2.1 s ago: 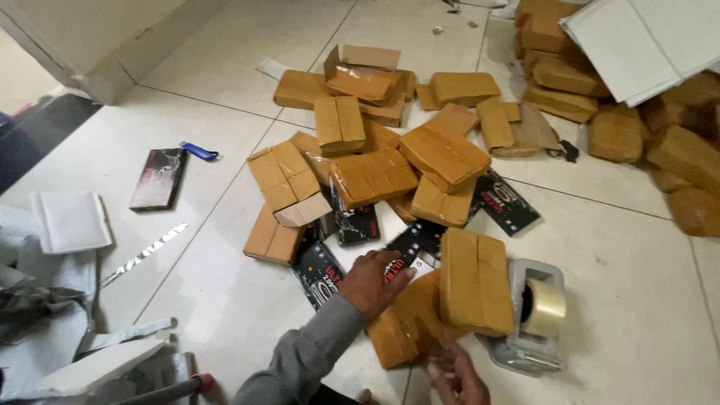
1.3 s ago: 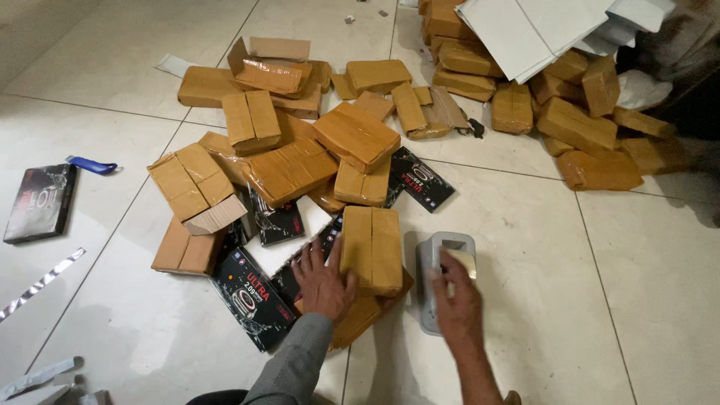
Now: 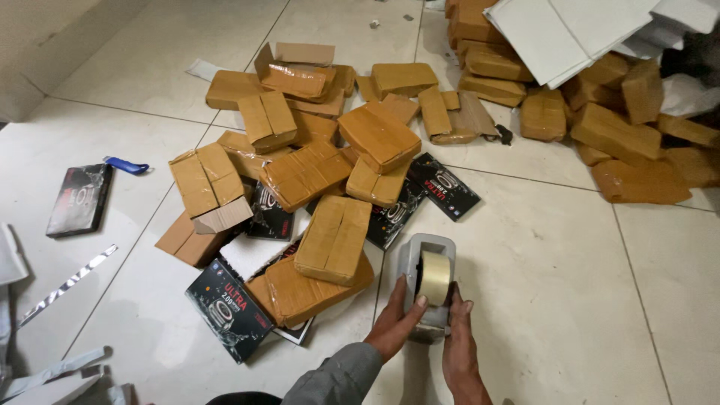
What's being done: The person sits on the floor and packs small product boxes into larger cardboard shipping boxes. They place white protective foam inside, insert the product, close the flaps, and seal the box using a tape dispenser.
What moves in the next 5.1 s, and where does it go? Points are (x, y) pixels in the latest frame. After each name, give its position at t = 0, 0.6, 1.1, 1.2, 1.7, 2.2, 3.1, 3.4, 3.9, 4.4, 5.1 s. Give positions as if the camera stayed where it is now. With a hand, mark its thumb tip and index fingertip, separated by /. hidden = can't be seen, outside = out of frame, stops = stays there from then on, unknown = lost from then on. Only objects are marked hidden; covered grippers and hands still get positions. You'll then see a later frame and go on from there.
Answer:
tan cardboard shipping box: (333, 239) (333, 239) (333, 239) (333, 239) (333, 239) (333, 239) (333, 239) (333, 239) (342, 229) (412, 260) (422, 291)
grey tape dispenser: (429, 286) (419, 274) (406, 259) stops
left hand: (424, 299)/(400, 276) (420, 288)/(402, 270) (404, 271)/(400, 254) (389, 259)/(394, 243) (351, 251)/(387, 242) (344, 265)/(380, 256) (318, 241)/(369, 226) (315, 239)/(366, 224) (364, 271)/(315, 228) (416, 318)/(363, 243) (404, 290)/(401, 280)
right hand: (471, 304)/(452, 287) (475, 294)/(450, 275) (490, 289)/(463, 271) (511, 293)/(474, 268) (534, 294)/(481, 262) (504, 293)/(452, 267) (529, 294)/(470, 255) (525, 293)/(464, 249) (389, 312)/(410, 273) (430, 292)/(445, 260) (425, 325)/(479, 278)

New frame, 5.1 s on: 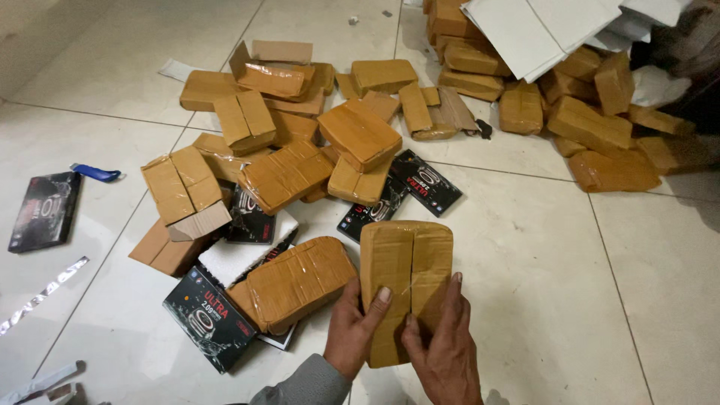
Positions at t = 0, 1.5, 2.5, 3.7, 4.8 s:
tan cardboard shipping box: (406, 290) (382, 310) (395, 346) (407, 304) (402, 326)
left hand: (388, 291)/(384, 280) (361, 270)/(352, 280) (374, 305)/(368, 292) (408, 313)/(375, 244) (395, 315)/(378, 269)
right hand: (411, 324)/(461, 275) (404, 324)/(427, 273) (402, 303)/(406, 308) (439, 297)/(459, 265) (425, 303)/(449, 264)

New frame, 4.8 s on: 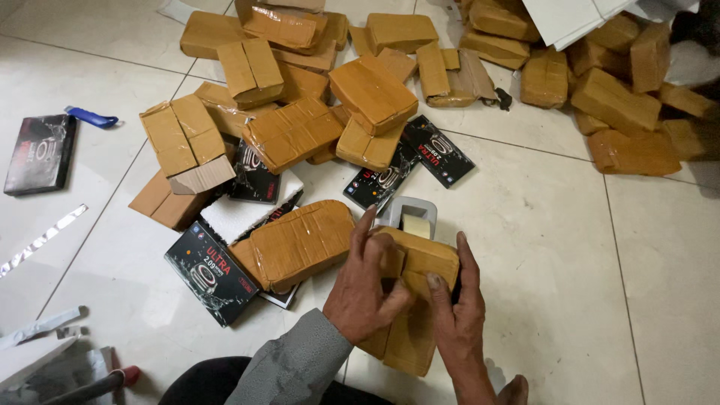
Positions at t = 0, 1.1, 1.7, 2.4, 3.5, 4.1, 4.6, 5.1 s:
tan cardboard shipping box: (407, 299) (409, 302) (397, 284) (381, 304) (401, 289) (361, 312) (355, 285) (312, 290)
left hand: (400, 287)/(386, 239) (369, 263)/(375, 234) (362, 252)/(346, 200) (374, 286)/(363, 265) (383, 295)/(378, 235) (344, 246)/(342, 247) (346, 245)/(335, 243) (284, 240)/(283, 241)
right hand: (432, 277)/(461, 239) (434, 262)/(441, 253) (436, 283)/(458, 247) (390, 295)/(414, 249) (428, 290)/(440, 238) (393, 311)/(379, 282) (410, 308)/(401, 284) (390, 285)/(428, 250)

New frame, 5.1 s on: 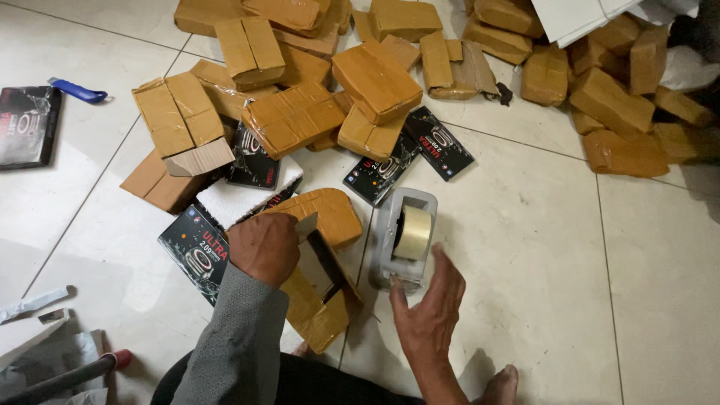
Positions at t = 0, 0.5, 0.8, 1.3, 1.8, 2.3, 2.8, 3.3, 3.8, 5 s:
tan cardboard shipping box: (316, 292) (363, 293) (396, 281) (407, 284) (402, 291) (395, 294) (393, 284) (365, 310) (367, 290) (400, 308)
grey tape dispenser: (405, 240) (421, 240) (458, 258) (468, 270) stops
left hand: (289, 240)/(287, 241) (367, 237)/(364, 232) (403, 229)/(406, 224) (394, 300)/(398, 279) (390, 343)/(401, 276) (364, 299)/(374, 277) (374, 332)/(370, 301) (363, 338)/(378, 276) (359, 308)/(375, 257) (378, 258)/(375, 236)
right hand: (397, 290)/(437, 256) (399, 284)/(456, 261) (433, 304)/(489, 281) (419, 304)/(415, 274) (396, 318)/(417, 281) (411, 302)/(406, 274) (419, 324)/(420, 298) (391, 367)/(396, 305) (380, 347)/(382, 334) (383, 358)/(382, 285)

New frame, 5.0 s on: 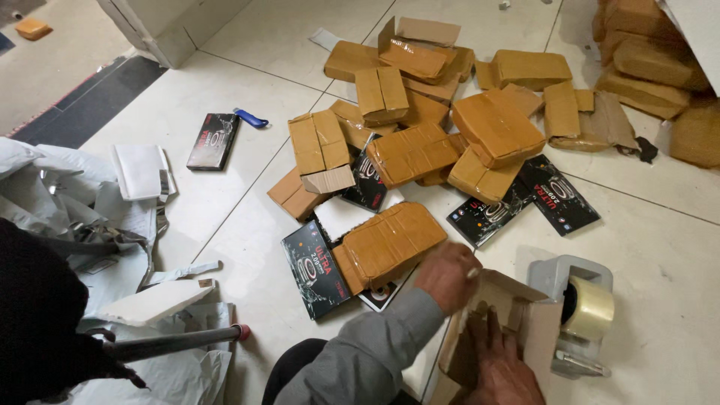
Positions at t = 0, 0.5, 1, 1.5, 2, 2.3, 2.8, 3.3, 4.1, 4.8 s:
tan cardboard shipping box: (493, 341) (495, 343) (494, 342) (492, 341) (495, 342) (488, 322) (493, 341) (492, 338) (472, 346) (471, 344)
orange taped box with loose end flap: (389, 244) (439, 233) (254, 178) (244, 215) stops
black smart watch box: (366, 182) (366, 182) (366, 182) (367, 179) (406, 245) (457, 360) (422, 286) (412, 292) stops
white foam block: (347, 216) (347, 216) (347, 216) (347, 216) (347, 216) (347, 216) (347, 216) (388, 219) (481, 332) (488, 338)
orange taped cardboard box: (412, 154) (412, 154) (412, 154) (412, 154) (456, 179) (452, 216) (465, 234) stops
left hand: (476, 285)/(475, 263) (441, 275)/(420, 208) (292, 197)/(236, 174) (383, 213)/(366, 180) (373, 284)/(375, 265) (398, 371)/(415, 363) (423, 298)/(382, 261) (388, 253)/(364, 207) (488, 367)/(456, 321) (483, 368)/(471, 321)
right hand: (467, 388)/(475, 314) (469, 381)/(467, 341) outside/(475, 347) (463, 398)/(473, 356) outside/(467, 353) (449, 397)/(457, 365) (458, 381)/(472, 359) (460, 381)/(470, 355) outside outside

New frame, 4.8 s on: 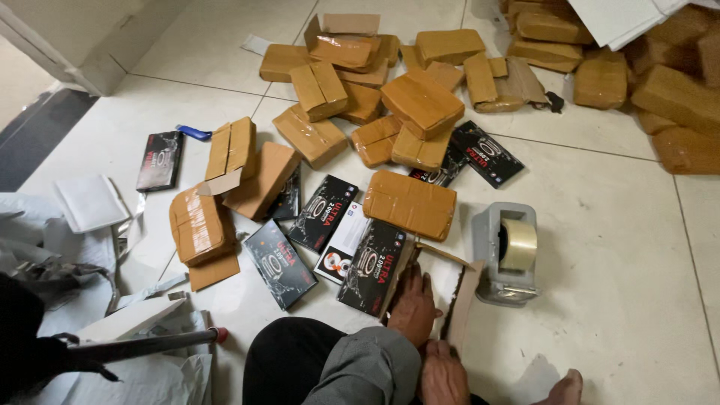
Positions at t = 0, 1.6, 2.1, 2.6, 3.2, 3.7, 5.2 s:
tan cardboard shipping box: (432, 298) hidden hidden (487, 275) (432, 293) (435, 292) (439, 295)
white foam block: (439, 287) (446, 269) (446, 269) (446, 269) (446, 269) (446, 269) hidden
thin white foam sheet: (91, 201) (91, 201) (91, 201) (24, 162) (206, 232) (193, 240) (440, 283)
left hand: (443, 315)/(427, 277) (326, 211)/(329, 206) (148, 202)/(127, 199) (106, 186)/(70, 184) (224, 239)/(219, 250) (210, 234)/(197, 246) (413, 291)/(402, 284)

